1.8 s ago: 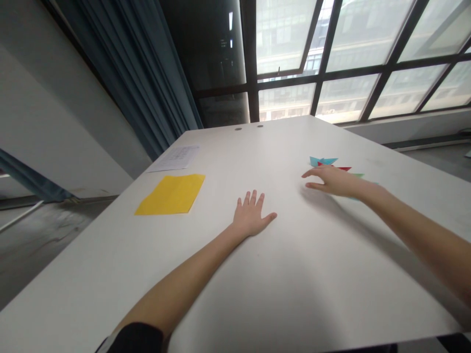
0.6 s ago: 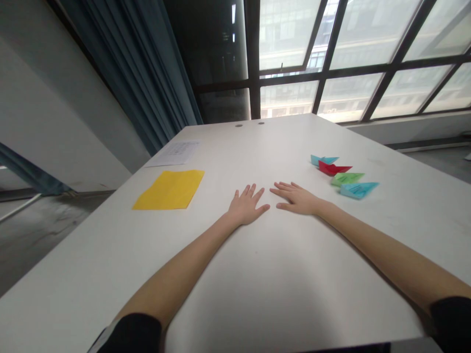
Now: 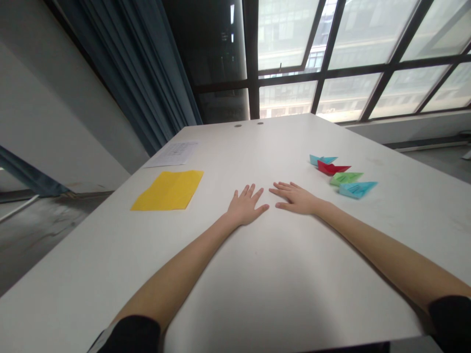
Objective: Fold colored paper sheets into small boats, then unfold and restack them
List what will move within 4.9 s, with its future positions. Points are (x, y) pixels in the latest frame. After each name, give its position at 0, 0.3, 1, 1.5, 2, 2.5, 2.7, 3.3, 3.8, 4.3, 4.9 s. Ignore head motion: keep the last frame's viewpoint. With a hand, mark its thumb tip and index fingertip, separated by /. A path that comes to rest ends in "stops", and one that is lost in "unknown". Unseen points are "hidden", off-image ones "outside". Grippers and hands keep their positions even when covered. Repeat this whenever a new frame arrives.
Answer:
yellow paper sheet: (169, 190) (169, 190) (179, 186) (251, 180) (271, 197) (271, 194) (270, 194) (270, 191) (272, 201) (271, 201) (267, 201)
left hand: (269, 206)/(263, 189) (268, 207)/(263, 190) (219, 190)/(209, 191) (270, 217)/(267, 205) (254, 197)/(253, 187) (251, 196)/(239, 182) (251, 196)/(241, 182) (241, 193)/(235, 173) (239, 192)/(245, 193) (247, 195)/(248, 195) (269, 207)/(266, 191)

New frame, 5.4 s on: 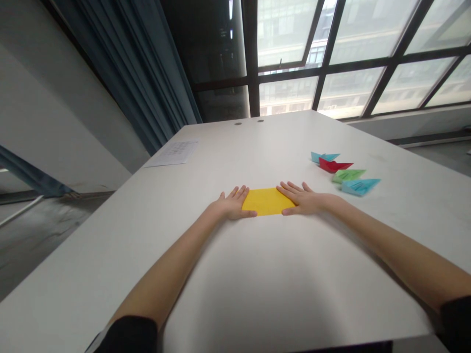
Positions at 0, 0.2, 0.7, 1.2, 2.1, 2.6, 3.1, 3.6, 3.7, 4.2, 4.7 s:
yellow paper sheet: (267, 202) (266, 202) (266, 202) (266, 201) (266, 200) (265, 201) (267, 198) (273, 210) (273, 211) (269, 199) (272, 186)

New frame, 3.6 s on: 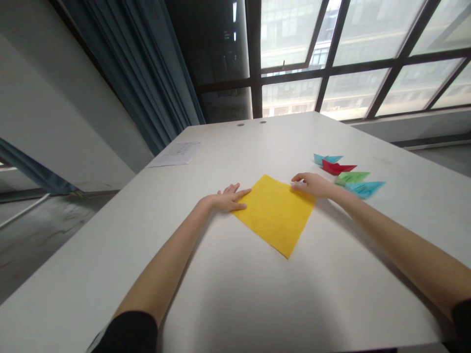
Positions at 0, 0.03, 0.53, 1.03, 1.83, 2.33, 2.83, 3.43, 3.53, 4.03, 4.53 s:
yellow paper sheet: (275, 211) (275, 212) (272, 200) (275, 186) (272, 184) (273, 198) (273, 197) (268, 198) stops
left hand: (248, 208)/(249, 191) (248, 208)/(249, 192) (242, 188)/(235, 180) (248, 187)/(247, 181) (245, 187)/(246, 183) (240, 190)/(245, 191) (260, 195)/(257, 192) (270, 204)/(265, 187) (270, 205)/(262, 187) (252, 212)/(243, 188) (252, 214)/(243, 187)
right hand: (292, 187)/(292, 183) (291, 188)/(291, 183) (289, 189)/(289, 185) (292, 180)/(292, 177) (295, 183)/(297, 179) (301, 188)/(295, 187) (290, 186)/(286, 186) (274, 203)/(271, 188) (275, 204)/(272, 187) (283, 212)/(279, 187) (286, 212)/(276, 195)

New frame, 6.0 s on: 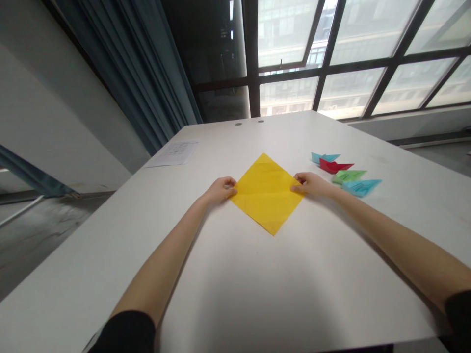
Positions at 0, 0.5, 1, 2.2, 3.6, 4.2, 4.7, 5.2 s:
yellow paper sheet: (267, 193) (269, 201) (268, 201) (267, 200) (263, 197) (269, 200) (268, 189) (272, 176)
left hand: (237, 191)/(237, 188) (230, 191)/(238, 193) (255, 196)/(255, 193) unknown
right hand: (292, 189)/(294, 186) (301, 186)/(292, 187) (278, 195)/(273, 191) (278, 210)/(279, 183) (274, 196)/(273, 183) (278, 202)/(281, 187) (278, 190)/(280, 186) (275, 175)/(276, 180)

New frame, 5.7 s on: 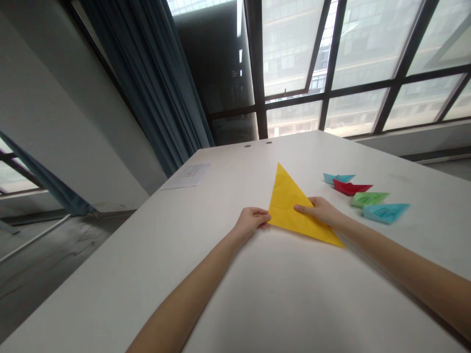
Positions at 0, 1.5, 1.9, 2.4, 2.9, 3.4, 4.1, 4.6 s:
yellow paper sheet: (291, 208) (291, 212) (291, 212) (293, 214) (299, 229) (300, 234) (294, 231) (293, 231)
left hand: (274, 217)/(270, 216) (273, 218)/(270, 220) (271, 218)/(270, 221) (274, 220)/(273, 221) (278, 233)/(276, 235) (278, 235)/(275, 235) (275, 234)/(273, 234) (270, 232)/(269, 233)
right hand: (294, 207)/(295, 211) (294, 211)/(295, 215) (294, 211)/(295, 215) (295, 210)/(296, 204) (287, 238)/(275, 225) (292, 220)/(290, 204) (283, 248)/(276, 222) (285, 250)/(274, 237)

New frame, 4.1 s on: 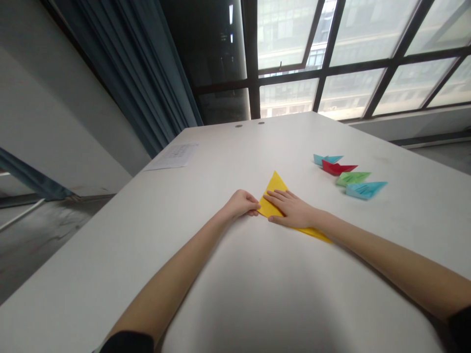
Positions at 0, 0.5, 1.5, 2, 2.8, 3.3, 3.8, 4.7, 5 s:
yellow paper sheet: (281, 204) (279, 204) (272, 195) (271, 197) (277, 200) (273, 185) (269, 190) (284, 202) (286, 205)
left hand: (262, 208)/(260, 207) (257, 206)/(256, 206) (253, 197)/(252, 198) (258, 201)/(257, 198) (266, 196)/(261, 193) (242, 196)/(238, 195) (238, 196)/(239, 193) (246, 189)/(249, 185) (263, 206)/(265, 204)
right hand: (269, 220)/(264, 196) (271, 221)/(261, 210) (272, 210)/(270, 200) (272, 213)/(272, 206) (284, 197)/(274, 189) (308, 183)/(307, 185) (303, 188)/(305, 188) (297, 176)/(293, 168) (300, 180)/(291, 179)

